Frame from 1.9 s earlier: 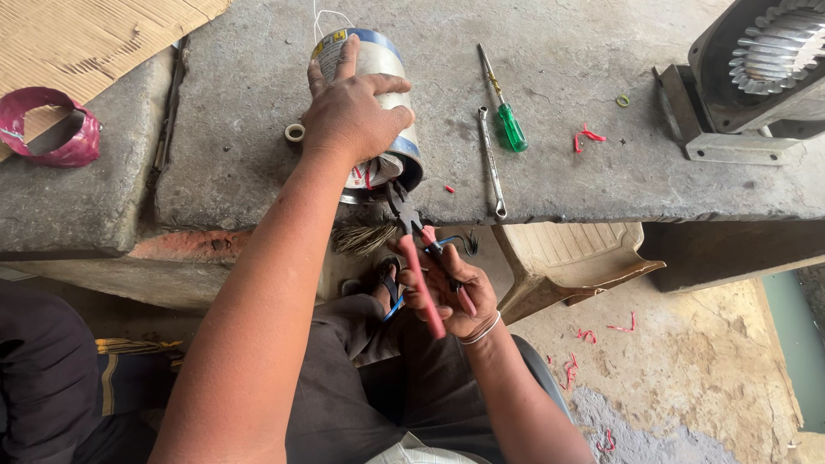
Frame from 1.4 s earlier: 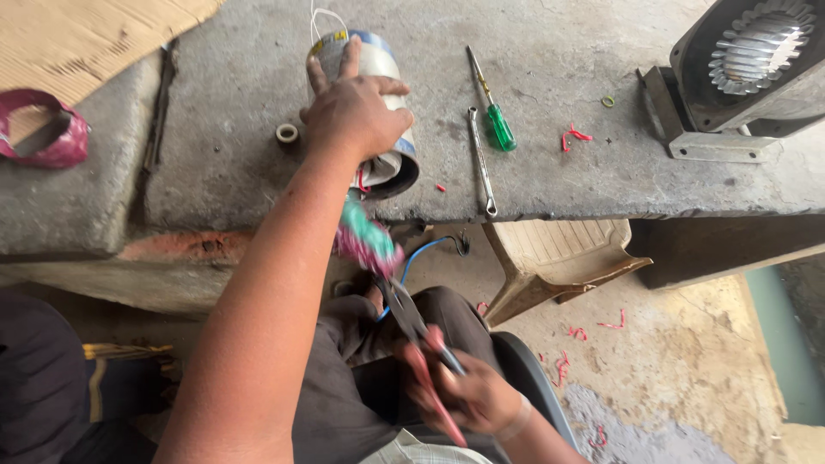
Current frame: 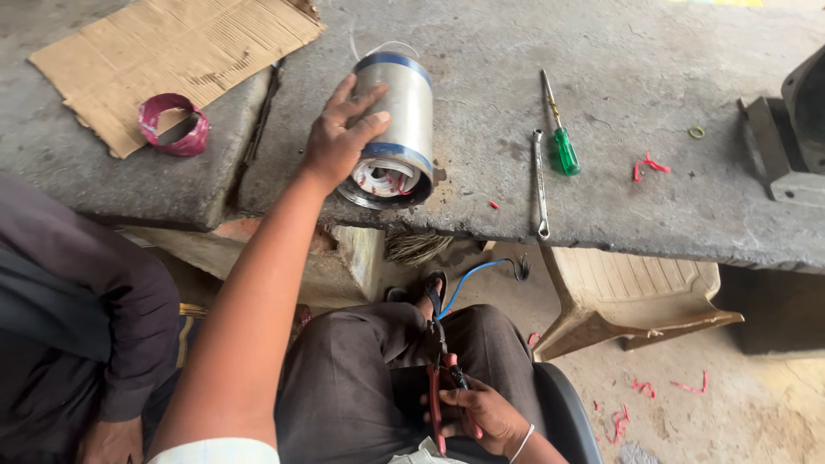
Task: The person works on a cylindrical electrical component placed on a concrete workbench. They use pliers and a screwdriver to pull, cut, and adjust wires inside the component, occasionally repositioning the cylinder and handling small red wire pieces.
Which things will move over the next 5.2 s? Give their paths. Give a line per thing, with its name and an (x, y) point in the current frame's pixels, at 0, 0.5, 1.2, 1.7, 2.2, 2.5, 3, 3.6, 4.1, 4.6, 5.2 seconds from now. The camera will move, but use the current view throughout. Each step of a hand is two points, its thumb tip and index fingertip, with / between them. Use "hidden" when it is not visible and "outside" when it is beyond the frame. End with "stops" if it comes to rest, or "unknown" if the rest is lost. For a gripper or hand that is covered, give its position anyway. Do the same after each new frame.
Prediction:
steel cylindrical motor housing with blue bands: (389, 129) (387, 128) (372, 151) (384, 134) (384, 131) (385, 135) (384, 136) (397, 131) (395, 139) stops
red-handled pliers: (442, 379) (449, 372) (453, 376) (456, 378) (458, 375) (458, 374) (462, 373) (426, 278) (403, 210) (410, 210) (379, 227)
left hand: (383, 121)/(384, 94) (379, 175)/(370, 131) (370, 159)/(354, 114) (348, 192)/(331, 145) (359, 188)/(330, 146) (363, 189)/(326, 166) (351, 192)/(359, 169) (421, 104)/(422, 79) (405, 103)/(403, 82) (407, 103)/(397, 95) (403, 102)/(393, 96)

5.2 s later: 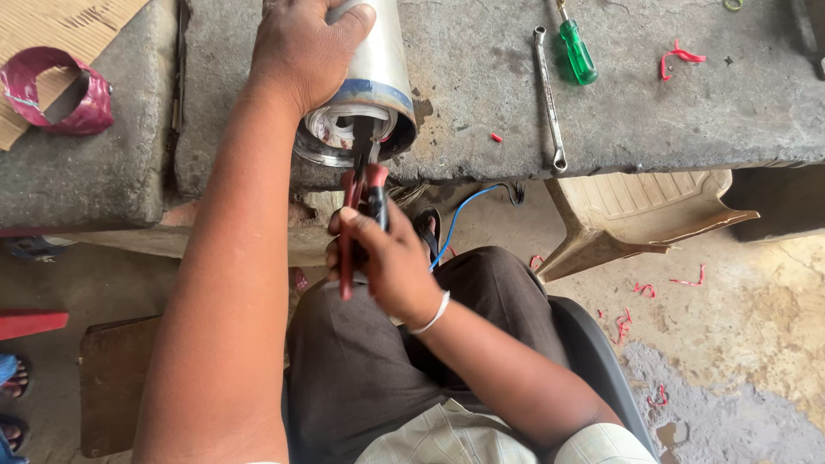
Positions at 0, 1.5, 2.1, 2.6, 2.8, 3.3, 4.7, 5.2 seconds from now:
steel cylindrical motor housing with blue bands: (361, 75) (349, 64) (348, 60) (347, 58) (346, 52) (337, 57) stops
red-handled pliers: (363, 193) (358, 174) (354, 202) (340, 192) (345, 184) (336, 168) (336, 178) (350, 166)
left hand: (364, 12)/(347, 6) (345, 13)/outside (342, 14)/outside (342, 16)/outside (340, 15)/outside (323, 11)/outside (323, 11)/outside (323, 10)/outside
right hand: (350, 212)/(345, 208) (327, 212)/(343, 207) (329, 245)/(331, 228) (320, 223)/(330, 233) (321, 216)/(334, 226) (323, 203)/(336, 224) (321, 196)/(330, 220) (322, 194)/(330, 217)

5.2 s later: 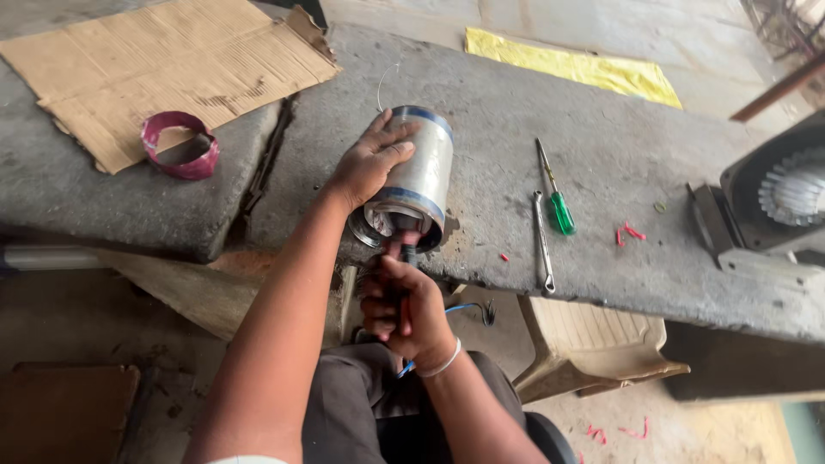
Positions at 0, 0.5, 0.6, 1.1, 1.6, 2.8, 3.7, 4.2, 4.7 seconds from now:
steel cylindrical motor housing with blue bands: (409, 178) (410, 177) (410, 176) (413, 177) (426, 181) (395, 180) (393, 188) (394, 186) (436, 185)
red-handled pliers: (404, 250) (386, 259) (406, 253) (458, 372) (472, 361) (464, 360) (466, 366) (464, 350) hidden
left hand: (414, 147)/(422, 124) (409, 147)/(416, 126) (412, 145)/(419, 123) (385, 155)/(386, 141) (485, 149)/(437, 113) (465, 188)/(488, 145) (401, 221)/(437, 179) (392, 195)/(420, 155) (444, 197)/(466, 164)
right hand: (374, 267)/(377, 286) (374, 271)/(382, 295) (379, 274)/(385, 300) (451, 407)/(451, 382) (458, 370)/(466, 389) (455, 366)/(460, 387) (454, 369)/(460, 383) (443, 354)/(446, 359) (451, 366)/(452, 367)

